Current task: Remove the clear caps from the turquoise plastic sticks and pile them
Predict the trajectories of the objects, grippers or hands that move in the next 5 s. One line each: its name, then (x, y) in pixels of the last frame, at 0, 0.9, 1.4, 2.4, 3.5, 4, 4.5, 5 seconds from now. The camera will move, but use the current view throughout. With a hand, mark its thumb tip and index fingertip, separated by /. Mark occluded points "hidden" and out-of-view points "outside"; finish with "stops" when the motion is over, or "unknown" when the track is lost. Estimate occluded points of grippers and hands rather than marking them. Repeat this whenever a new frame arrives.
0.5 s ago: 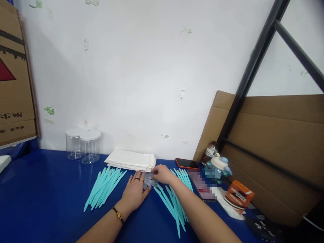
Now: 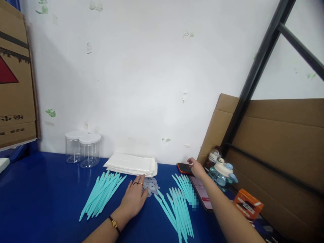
turquoise plastic stick: hidden hidden hidden hidden (143, 198) (147, 210) (158, 235) (159, 231)
clear plastic cap: hidden hidden hidden hidden (159, 181) (156, 187) (155, 206) (156, 204)
left hand: (147, 188)/(145, 175) (146, 184)/(144, 173) (146, 184)/(144, 173) (116, 186)/(115, 186) (150, 192)/(146, 196) (155, 189)/(151, 193) (122, 190)/(120, 189) (119, 186)/(119, 188)
right hand: (195, 169)/(188, 163) (200, 166)/(196, 161) (198, 167)/(194, 163) (159, 191)/(155, 191) (161, 178)/(161, 177) (159, 181)/(158, 182) (153, 206)/(152, 202) (172, 208)/(174, 196)

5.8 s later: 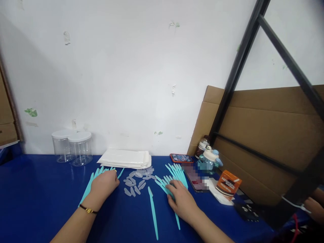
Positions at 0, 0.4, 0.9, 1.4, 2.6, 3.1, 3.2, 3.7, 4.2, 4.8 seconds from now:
turquoise plastic stick: hidden hidden hidden (122, 182) (135, 190) (136, 190) (136, 190) (158, 210) (159, 206) (161, 200)
clear plastic cap: hidden hidden hidden hidden (151, 169) (150, 170) (148, 173) (149, 188) (149, 191) (148, 195)
left hand: (114, 180)/(114, 183) (114, 180)/(114, 182) (113, 181)/(113, 183) (129, 174)/(127, 177) (138, 188)/(138, 188) (140, 187)/(138, 189) (142, 187)/(139, 189) (118, 175)/(117, 175) (109, 176)/(107, 172) (106, 171)/(104, 175)
right hand: (171, 195)/(165, 188) (162, 181)/(159, 174) (178, 201)/(180, 202) (152, 177)/(147, 179) (153, 167)/(154, 167) (152, 169)/(153, 169) (149, 172)/(151, 172) (152, 189)/(147, 185) (146, 187)/(143, 187) (149, 175)/(148, 176)

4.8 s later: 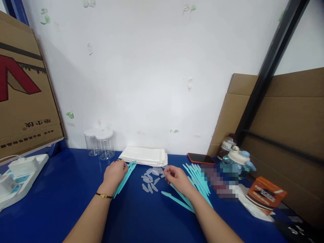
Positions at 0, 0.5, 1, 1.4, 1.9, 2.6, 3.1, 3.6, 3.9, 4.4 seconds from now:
turquoise plastic stick: hidden (153, 168) (156, 174) (158, 175) (160, 178) (187, 204) hidden hidden hidden hidden
turquoise plastic stick: hidden hidden hidden hidden hidden hidden hidden (148, 167) (157, 169) (159, 173)
clear plastic cap: (165, 173) (167, 167) (166, 169) (165, 171) (163, 176) hidden hidden hidden hidden hidden
left hand: (126, 166)/(125, 170) (153, 168)/(155, 175) (156, 174)/(157, 180) (157, 176)/(157, 183) (160, 178)/(160, 186) (129, 170)/(127, 168) (130, 173)/(128, 174) (151, 168)/(150, 169) (155, 170)/(157, 176) (157, 175)/(157, 181)
right hand: (166, 173)/(164, 175) (170, 166)/(169, 168) (170, 166)/(168, 168) (168, 168)/(167, 171) (163, 172)/(163, 176) (167, 190)/(167, 187) (160, 182)/(159, 182) (166, 169)/(166, 169) (169, 164)/(168, 166) (167, 166)/(166, 168)

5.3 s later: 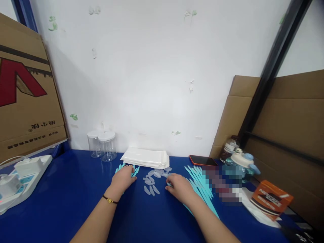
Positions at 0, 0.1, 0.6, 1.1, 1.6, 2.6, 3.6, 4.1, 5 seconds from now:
turquoise plastic stick: hidden hidden hidden (142, 176) (156, 179) (184, 210) (181, 209) (181, 209) hidden
clear plastic cap: hidden hidden hidden (167, 172) (165, 174) hidden (167, 192) (167, 192) hidden
left hand: (135, 178)/(133, 174) (135, 177)/(133, 176) (134, 176)/(133, 177) (146, 175)/(144, 177) (155, 181)/(153, 183) (129, 173)/(129, 172) (151, 179)/(148, 180) (154, 182)/(151, 183) (130, 177)/(129, 173)
right hand: (168, 188)/(167, 186) (164, 186)/(164, 185) (162, 186)/(161, 186) (167, 170)/(166, 171) (167, 170)/(165, 171) (167, 180)/(168, 183) (167, 169)/(167, 170) (165, 169)/(167, 170) (161, 188)/(157, 185)

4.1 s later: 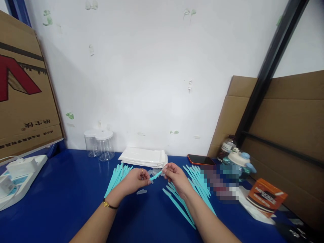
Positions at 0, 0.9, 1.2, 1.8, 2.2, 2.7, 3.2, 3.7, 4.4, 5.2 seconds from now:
turquoise plastic stick: hidden hidden hidden (137, 182) (143, 177) (156, 176) (157, 177) hidden hidden hidden
turquoise plastic stick: hidden hidden hidden hidden hidden hidden hidden hidden (128, 177) (155, 176)
clear plastic cap: (142, 192) (142, 192) (149, 185) (163, 171) (165, 170) (163, 170) (162, 172) hidden hidden hidden
left hand: (153, 182)/(149, 182) (128, 176)/(126, 173) (129, 176)/(128, 173) (143, 170)/(144, 168) (149, 167)/(154, 174) (156, 177)/(156, 185) (159, 179)/(155, 189) (130, 175)/(128, 171) (133, 167)/(132, 171) (154, 175)/(153, 178)
right hand: (164, 169)/(165, 169) (159, 188)/(155, 184) (145, 198)/(139, 197) (163, 172)/(163, 168) (167, 167)/(167, 165) (165, 168)/(166, 166) (162, 171)/(163, 170) (158, 188)/(153, 185) (154, 183)/(150, 180) (168, 169)/(168, 172)

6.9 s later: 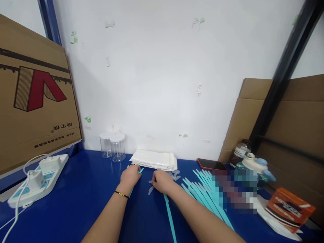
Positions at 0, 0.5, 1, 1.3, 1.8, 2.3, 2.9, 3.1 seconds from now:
turquoise plastic stick: hidden hidden hidden (154, 166) (165, 176) (167, 177) (176, 201) (181, 216)
clear plastic cap: hidden (172, 177) (176, 173) (174, 172) (175, 172) (174, 174) (179, 178) (173, 192)
left hand: (139, 174)/(139, 171) (145, 176)/(144, 175) (143, 171)/(144, 172) (154, 165)/(155, 164) (164, 175)/(167, 175) (165, 176)/(167, 177) (146, 165)/(145, 164) (138, 172)/(137, 171)
right hand: (154, 182)/(153, 181) (173, 179)/(172, 176) (177, 175)/(179, 176) (179, 170)/(177, 171) (177, 172)/(178, 175) (176, 173)/(177, 176) (178, 174)/(179, 177) (173, 187)/(174, 190)

